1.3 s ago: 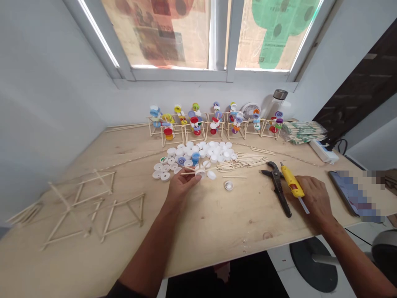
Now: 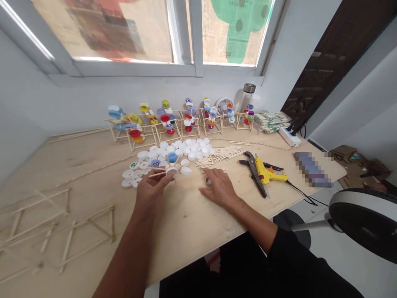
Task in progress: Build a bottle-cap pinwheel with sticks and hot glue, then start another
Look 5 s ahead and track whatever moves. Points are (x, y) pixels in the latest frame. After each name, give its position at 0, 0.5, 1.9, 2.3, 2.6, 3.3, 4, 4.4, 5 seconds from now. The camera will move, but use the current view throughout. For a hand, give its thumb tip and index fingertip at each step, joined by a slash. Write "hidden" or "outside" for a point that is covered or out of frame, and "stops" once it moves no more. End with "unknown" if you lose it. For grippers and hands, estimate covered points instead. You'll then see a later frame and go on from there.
bottle-cap pinwheel with stick spokes: (172, 171) (174, 171) (180, 176) (181, 177) (178, 175) (178, 174) (181, 175) stops
white bottle cap: (208, 181) (209, 181) (210, 177) (209, 175) (206, 169) (197, 167) (196, 173) stops
left hand: (172, 175)/(167, 172) (175, 176)/(170, 174) (181, 180)/(176, 178) (183, 181)/(177, 179) (181, 180)/(175, 177) (181, 179)/(176, 177) (183, 181)/(177, 179) stops
right hand: (202, 190)/(201, 171) (202, 187)/(201, 176) (210, 181)/(207, 175) (207, 179)/(204, 171) (204, 173)/(203, 162) (197, 171)/(196, 158) (195, 177)/(191, 162) (195, 178)/(191, 163) (194, 180)/(191, 164)

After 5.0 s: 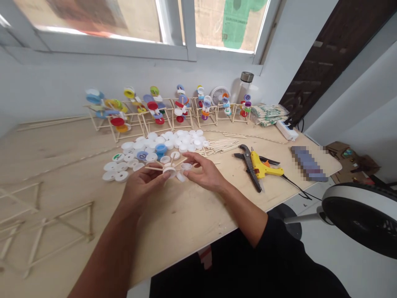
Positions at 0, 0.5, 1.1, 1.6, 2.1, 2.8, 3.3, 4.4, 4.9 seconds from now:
bottle-cap pinwheel with stick spokes: (169, 169) (169, 169) (170, 169) (168, 170) (167, 170) (172, 175) (175, 176) (175, 173) (169, 170)
white bottle cap: (186, 167) (187, 168) (187, 168) (185, 168) (184, 170) (188, 180) (190, 183) (188, 181) (185, 176)
left hand: (171, 174)/(165, 172) (172, 175)/(166, 173) (171, 175)/(166, 173) (170, 174)/(165, 172) (169, 175)/(166, 170) (173, 180)/(173, 177) (175, 180)/(176, 177) (175, 181)/(177, 174) (167, 174)/(168, 170)
right hand: (183, 174)/(180, 156) (184, 172)/(179, 157) (185, 173)/(179, 157) (185, 173)/(181, 155) (186, 167)/(184, 153) (180, 174)/(179, 159) (178, 179)/(179, 158) (179, 176)/(180, 155) (185, 165)/(184, 154)

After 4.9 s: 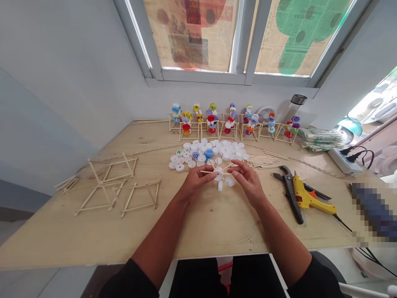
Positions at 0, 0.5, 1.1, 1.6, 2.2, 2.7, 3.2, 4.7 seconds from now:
bottle-cap pinwheel with stick spokes: (218, 172) (220, 176) (223, 175) (206, 163) (188, 157) (185, 156) (188, 158) (173, 155)
white bottle cap: (230, 181) (228, 187) (229, 188) (216, 169) hidden hidden hidden hidden
blue bottle cap: (209, 152) (209, 152) (209, 152) (209, 152) (209, 152) (208, 153) (211, 163) hidden
left hand: (218, 175)/(216, 172) (221, 179)/(220, 175) (222, 180)/(222, 174) (204, 164)/(202, 162) (186, 156)/(186, 156) (184, 156)/(184, 157) (186, 156)/(187, 156) (172, 154)/(172, 156)
right hand: (232, 172)/(231, 162) (226, 178)/(228, 162) (225, 177)/(227, 162) (240, 164)/(239, 160) (219, 162)/(215, 160) (209, 156)/(206, 151) (212, 163)/(210, 161) (213, 169)/(213, 168)

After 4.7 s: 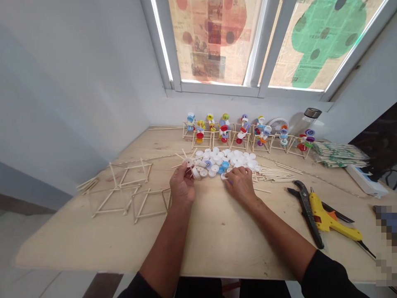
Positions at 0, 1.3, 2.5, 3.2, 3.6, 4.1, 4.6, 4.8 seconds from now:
bottle-cap pinwheel with stick spokes: (190, 164) (203, 164) (223, 175) (232, 180) (232, 181) (231, 180) (223, 175) (224, 176)
white bottle cap: hidden (243, 174) (234, 193) stops
left hand: (189, 163)/(189, 164) (203, 166)/(202, 164) (223, 178)/(219, 172) (233, 186)/(230, 179) (233, 186)/(232, 180) (233, 185)/(231, 181) (223, 177)/(220, 174) (224, 178)/(221, 175)
right hand: (226, 180)/(225, 179) (244, 174)/(244, 171) (235, 185)/(232, 175) (235, 185)/(234, 180) (234, 186)/(234, 182) (234, 185)/(234, 181) (257, 169)/(254, 165) (287, 179)/(283, 172)

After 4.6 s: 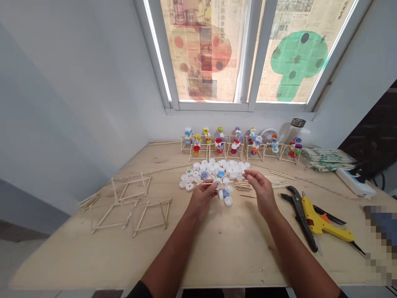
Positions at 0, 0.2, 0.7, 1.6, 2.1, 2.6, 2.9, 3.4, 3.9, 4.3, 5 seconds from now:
yellow hot glue gun: (316, 221) (316, 221) (312, 214) (313, 215) (298, 207) (254, 197) stops
left hand: (217, 185)/(215, 183) (218, 186)/(216, 183) (223, 188)/(220, 185) (222, 188)/(219, 185) (223, 189)/(219, 184) (221, 187)/(216, 182) (224, 188)/(217, 185) (226, 190)/(220, 186) stops
right hand: (248, 176)/(245, 172) (273, 183)/(270, 176) (321, 225)/(316, 212) (330, 228)/(320, 215) (288, 214)/(288, 207) (247, 202)/(245, 199) (246, 204)/(245, 205) (246, 205)/(247, 207) stops

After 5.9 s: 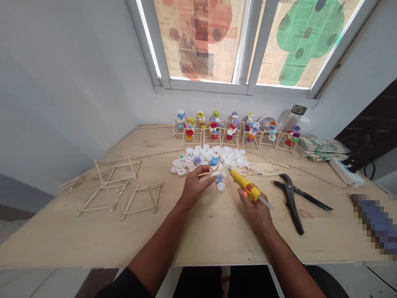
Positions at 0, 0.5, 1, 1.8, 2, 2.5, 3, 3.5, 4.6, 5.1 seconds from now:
yellow hot glue gun: (246, 185) (245, 186) (277, 188) (301, 200) stops
bottle-cap pinwheel with stick spokes: (215, 172) (214, 171) (209, 168) (205, 168) (203, 167) (201, 166) (198, 164) (199, 165) (210, 170) (212, 173)
white bottle cap: (221, 186) (221, 186) (221, 186) (221, 186) (221, 186) (221, 186) (221, 186) (219, 177) (227, 171) (226, 174)
left hand: (217, 178)/(212, 171) (216, 176)/(210, 171) (211, 172)/(206, 167) (206, 169)/(203, 166) (203, 168)/(200, 164) (201, 167)/(199, 164) (198, 165)/(196, 163) (197, 164)/(196, 163) (212, 174)/(209, 167) (215, 177)/(212, 170)
right hand: (239, 190)/(242, 191) (238, 190)/(241, 192) (269, 192)/(270, 190) (308, 208)/(300, 197) (310, 212)/(303, 195) (234, 195)/(233, 189) (222, 189)/(225, 187) (221, 180)/(222, 179) (228, 176)/(227, 172) (227, 178)/(226, 175)

